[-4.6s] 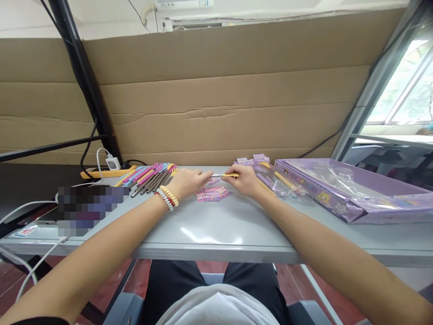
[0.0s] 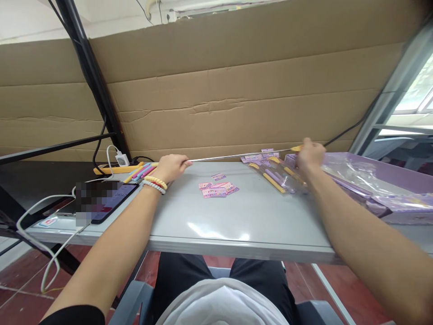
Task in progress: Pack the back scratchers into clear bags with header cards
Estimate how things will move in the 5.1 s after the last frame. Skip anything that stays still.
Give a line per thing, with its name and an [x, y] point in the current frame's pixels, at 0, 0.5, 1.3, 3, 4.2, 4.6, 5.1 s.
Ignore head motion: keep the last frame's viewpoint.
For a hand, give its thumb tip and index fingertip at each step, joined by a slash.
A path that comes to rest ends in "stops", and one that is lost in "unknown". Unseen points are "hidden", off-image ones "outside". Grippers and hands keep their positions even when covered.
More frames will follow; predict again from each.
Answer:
yellow telescopic back scratcher: [237, 155] [218, 169] [217, 164] [233, 159] [246, 158] [245, 167] [245, 178]
left hand: [190, 161]/[188, 164] [215, 171]/[207, 173] [209, 168]/[206, 170] [198, 166]/[193, 170] [192, 157]/[192, 160] [162, 167]/[160, 169] [182, 166]/[180, 167]
right hand: [306, 136]/[295, 145] [227, 165]/[229, 159] [244, 153]/[243, 161] unknown

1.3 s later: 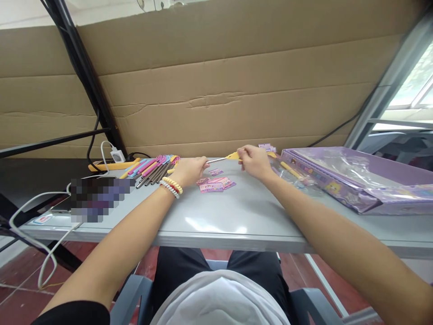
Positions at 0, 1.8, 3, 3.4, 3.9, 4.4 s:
yellow telescopic back scratcher: [214, 161] [230, 155] [243, 154] [242, 163] [242, 174] [242, 175]
left hand: [206, 165]/[203, 166] [195, 163]/[190, 167] [189, 154]/[189, 157] [159, 164]/[156, 167] [179, 163]/[177, 164] [204, 185]/[198, 181]

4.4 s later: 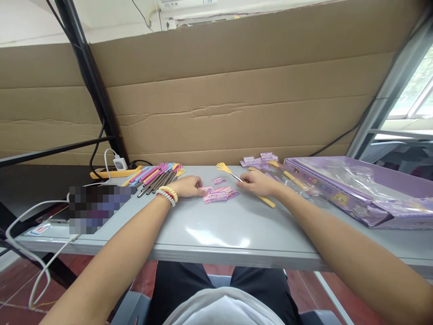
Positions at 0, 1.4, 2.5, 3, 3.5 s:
yellow telescopic back scratcher: [246, 184] [238, 176] [193, 163] [197, 166] [199, 167]
left hand: [207, 194]/[200, 189] [226, 185]/[218, 191] [191, 169]/[189, 173] [194, 171]/[192, 175] [195, 173]/[192, 177]
right hand: [236, 184]/[248, 188] [230, 172]/[241, 181] [308, 159]/[314, 164] unknown

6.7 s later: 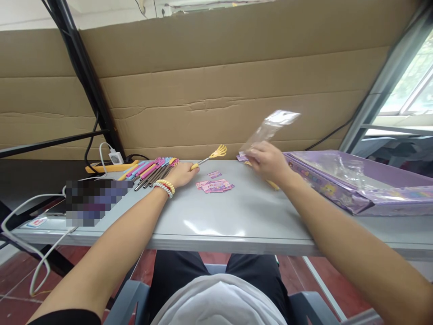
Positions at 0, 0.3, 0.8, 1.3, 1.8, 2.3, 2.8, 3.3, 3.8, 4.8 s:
yellow telescopic back scratcher: [200, 163] [204, 163] [211, 156] [206, 155] [192, 146] [181, 148] [203, 157] [208, 159] [213, 163] [215, 170]
clear plastic bag: [268, 131] [214, 179] [208, 192] [205, 187] [209, 164] [196, 160] [214, 170] [218, 170] [220, 174] [213, 171]
left hand: [198, 169]/[192, 175] [209, 175]/[202, 174] [222, 179]/[210, 173] [219, 170]/[203, 171] [207, 162]/[193, 162] [198, 158]/[188, 161] [219, 177]/[203, 172] [221, 179]/[208, 175] [224, 180]/[209, 180] [220, 172]/[211, 181]
right hand: [251, 156]/[243, 155] [231, 176]/[221, 178] [226, 173]/[223, 176] [219, 176]/[215, 176] [226, 169]/[223, 164] [222, 177]/[223, 180] [217, 184]/[222, 180] [219, 185]/[223, 181] [222, 173]/[228, 177] [224, 179]/[222, 181]

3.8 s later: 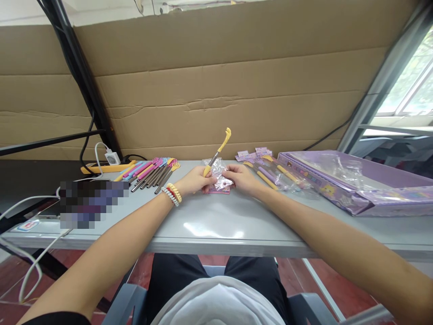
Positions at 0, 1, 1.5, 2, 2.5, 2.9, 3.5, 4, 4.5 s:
yellow telescopic back scratcher: [211, 163] [213, 170] [220, 174] [224, 172] [223, 173] [223, 174] [224, 177] stops
clear plastic bag: [219, 174] [211, 171] [212, 170] [219, 169] [215, 159] [213, 157] [216, 167] [214, 173] [215, 171]
left hand: [222, 181]/[208, 181] [218, 172]/[209, 181] [221, 178]/[214, 186] [220, 173]/[218, 178] [216, 172]/[216, 168] [212, 171]/[210, 168] [214, 175]/[217, 176] [216, 173]/[219, 175] [214, 175]/[214, 179]
right hand: [220, 173]/[226, 177] [222, 179]/[220, 181] [219, 170]/[222, 182] [223, 164]/[225, 175] [219, 169]/[226, 178] stops

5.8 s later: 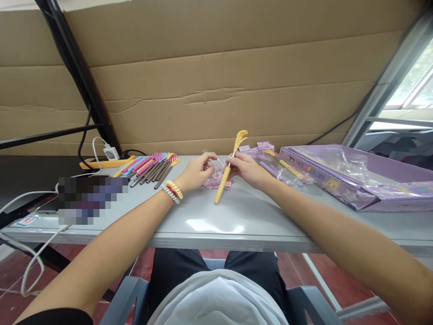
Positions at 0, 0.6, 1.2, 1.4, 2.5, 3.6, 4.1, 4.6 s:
yellow telescopic back scratcher: [228, 168] [222, 170] [222, 168] [222, 167] [217, 175] [220, 172] [219, 167] [217, 172]
left hand: [213, 168]/[217, 161] [222, 173]/[220, 155] [218, 172]/[219, 148] [218, 173]/[218, 149] [216, 173]/[207, 172] [218, 175]/[217, 181] [221, 173]/[220, 166] [222, 172]/[218, 163]
right hand: [223, 157]/[229, 164] [222, 172]/[228, 171] [221, 172]/[219, 170] [221, 171]/[220, 171] [216, 181]/[213, 180] [216, 176]/[224, 181] [219, 175]/[224, 177] [221, 177]/[218, 171]

